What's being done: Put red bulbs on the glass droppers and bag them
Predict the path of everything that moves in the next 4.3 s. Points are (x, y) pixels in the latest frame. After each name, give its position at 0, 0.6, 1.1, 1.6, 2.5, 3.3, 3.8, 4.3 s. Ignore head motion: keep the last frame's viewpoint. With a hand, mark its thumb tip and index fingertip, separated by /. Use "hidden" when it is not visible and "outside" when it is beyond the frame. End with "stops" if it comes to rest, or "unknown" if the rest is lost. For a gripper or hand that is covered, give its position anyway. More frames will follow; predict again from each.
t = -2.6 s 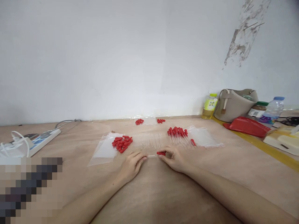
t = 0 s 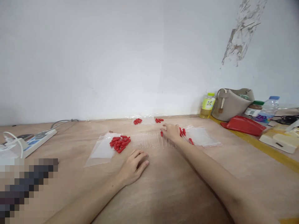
red rubber bulb: (191, 141) (192, 142) (191, 142) (190, 136) (160, 151) (162, 157) (161, 161) (163, 148)
glass dropper tube: hidden hidden hidden hidden (148, 154) (151, 157) (152, 161) (154, 152)
left hand: (147, 162)/(150, 157) (167, 135)/(162, 136) (170, 138)/(163, 136) (165, 135)/(162, 140) (142, 157)/(148, 155) (143, 162)/(153, 155) (145, 164)/(154, 161) (149, 163)/(154, 151)
right hand: (162, 128)/(163, 127) (190, 139)/(193, 136) (190, 140)/(191, 142) (189, 134)/(189, 136) (159, 154)/(156, 154) (160, 158)/(157, 158) (158, 164)/(157, 163) (157, 149)/(157, 144)

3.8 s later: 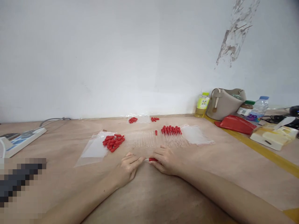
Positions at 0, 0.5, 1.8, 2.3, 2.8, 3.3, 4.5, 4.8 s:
red rubber bulb: (153, 159) (155, 146) hidden hidden hidden hidden hidden hidden
glass dropper tube: (145, 160) (147, 151) hidden hidden hidden hidden hidden hidden
red rubber bulb: hidden hidden hidden hidden (138, 149) (138, 152) (140, 159) (148, 140)
glass dropper tube: hidden hidden hidden (157, 132) (150, 145) (147, 152) (148, 159) (156, 145)
left hand: (138, 163)/(147, 159) (141, 162)/(147, 149) (134, 154)/(135, 154) (124, 135)/(122, 137) (139, 152)/(139, 152) (141, 155)/(142, 155) (144, 161)/(145, 163) (138, 156)/(138, 148)
right hand: (151, 162)/(151, 162) (150, 148)/(150, 142) (155, 137)/(157, 139) (160, 135)/(161, 135) (156, 148)/(153, 148) (153, 154)/(151, 156) (150, 159)/(152, 164) (158, 144)/(159, 148)

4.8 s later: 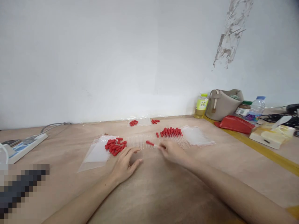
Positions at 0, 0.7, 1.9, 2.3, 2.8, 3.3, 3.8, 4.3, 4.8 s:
red rubber bulb: (150, 143) (159, 134) hidden hidden hidden hidden hidden hidden hidden
red rubber bulb: hidden hidden (134, 142) (140, 153) (140, 153) (140, 155) (143, 162) (143, 165) (147, 152)
glass dropper tube: hidden hidden (152, 147) (151, 152) (149, 153) (149, 156) (151, 160) (151, 163) (156, 154)
left hand: (141, 159)/(141, 151) (139, 160)/(135, 164) (134, 142)/(137, 138) (141, 155)/(140, 150) (141, 154)/(144, 154) (143, 156)/(146, 157) (146, 162)/(148, 165) (147, 166)/(148, 168) (142, 159)/(141, 147)
right hand: (160, 146)/(161, 151) (159, 136)/(160, 137) (159, 149)/(155, 150) (156, 154)/(154, 155) (156, 155)/(152, 156) (154, 158)/(151, 159) (157, 158)/(155, 161) (154, 163)/(154, 167) (157, 154)/(161, 158)

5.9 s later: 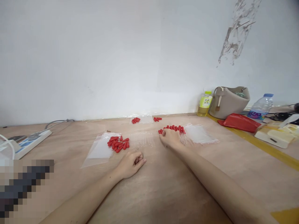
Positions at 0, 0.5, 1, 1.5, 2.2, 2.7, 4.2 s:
red rubber bulb: hidden hidden hidden hidden (149, 160) (148, 154) (148, 161)
glass dropper tube: hidden hidden (169, 140) (168, 143) (163, 146) (157, 153) (156, 161)
left hand: (145, 159)/(140, 163) (145, 160)/(141, 163) (129, 145)/(128, 144) (128, 145)/(128, 145) (152, 161)/(149, 160) (149, 155)/(152, 155) (152, 162)/(153, 163)
right hand: (162, 134)/(163, 136) (154, 144)/(154, 137) (172, 143)/(168, 140) (172, 146)/(167, 144) (168, 149)/(164, 148) (162, 155)/(157, 154) (157, 161)/(156, 163)

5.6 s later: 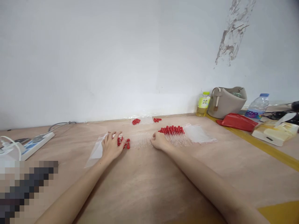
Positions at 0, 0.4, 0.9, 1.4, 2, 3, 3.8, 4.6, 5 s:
pile of red rubber bulbs: (121, 143) (124, 143) (137, 138) (128, 141) (125, 143) stops
red rubber bulb: hidden hidden hidden hidden (140, 144) (145, 151) (145, 157) (148, 153) (161, 130)
glass dropper tube: hidden hidden hidden hidden (164, 141) (154, 150) (154, 154) (157, 154) (164, 136)
left hand: (125, 139)/(122, 133) (129, 140)/(129, 139) (141, 138)/(141, 138) (135, 139)/(132, 139) (141, 144)/(143, 144) (145, 153)/(149, 151) (149, 157)/(150, 159) (146, 157)/(147, 149) (138, 150)/(134, 148)
right hand: (153, 139)/(154, 138) (151, 140)/(152, 138) (160, 139)/(158, 138) (160, 139)/(159, 138) (166, 143)/(163, 140) (160, 151)/(157, 151) (159, 153)/(155, 155) (159, 153)/(160, 156) (164, 133)/(166, 137)

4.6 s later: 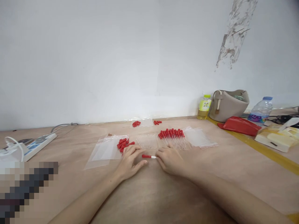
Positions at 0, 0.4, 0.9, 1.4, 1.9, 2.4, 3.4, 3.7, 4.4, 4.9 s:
red rubber bulb: (147, 156) (160, 133) (161, 134) hidden hidden hidden hidden hidden hidden hidden
glass dropper tube: (156, 157) (164, 139) hidden hidden hidden hidden hidden hidden hidden hidden
red rubber bulb: (134, 151) (134, 151) (133, 149) (135, 150) (139, 152) (143, 157) (144, 162) (144, 163) (158, 137) (163, 132)
glass dropper tube: hidden hidden hidden hidden (160, 135) (151, 156) (153, 160) (152, 162) (164, 142) (167, 139)
left hand: (145, 160)/(146, 152) (137, 153)/(133, 150) (134, 151)/(134, 150) (135, 152)/(138, 151) (138, 155)/(143, 150) (145, 160)/(147, 157) (146, 163)/(147, 164) (147, 164)/(148, 166) (136, 152)/(136, 146) (130, 149)/(129, 145)
right hand: (158, 156)/(158, 159) (163, 136)/(165, 140) (162, 139)/(165, 140) (159, 140)/(160, 139) (162, 137)/(162, 138) (157, 158)/(154, 159) (158, 159)/(154, 161) (156, 161)/(156, 165) (162, 147)/(164, 153) (166, 135)/(169, 139)

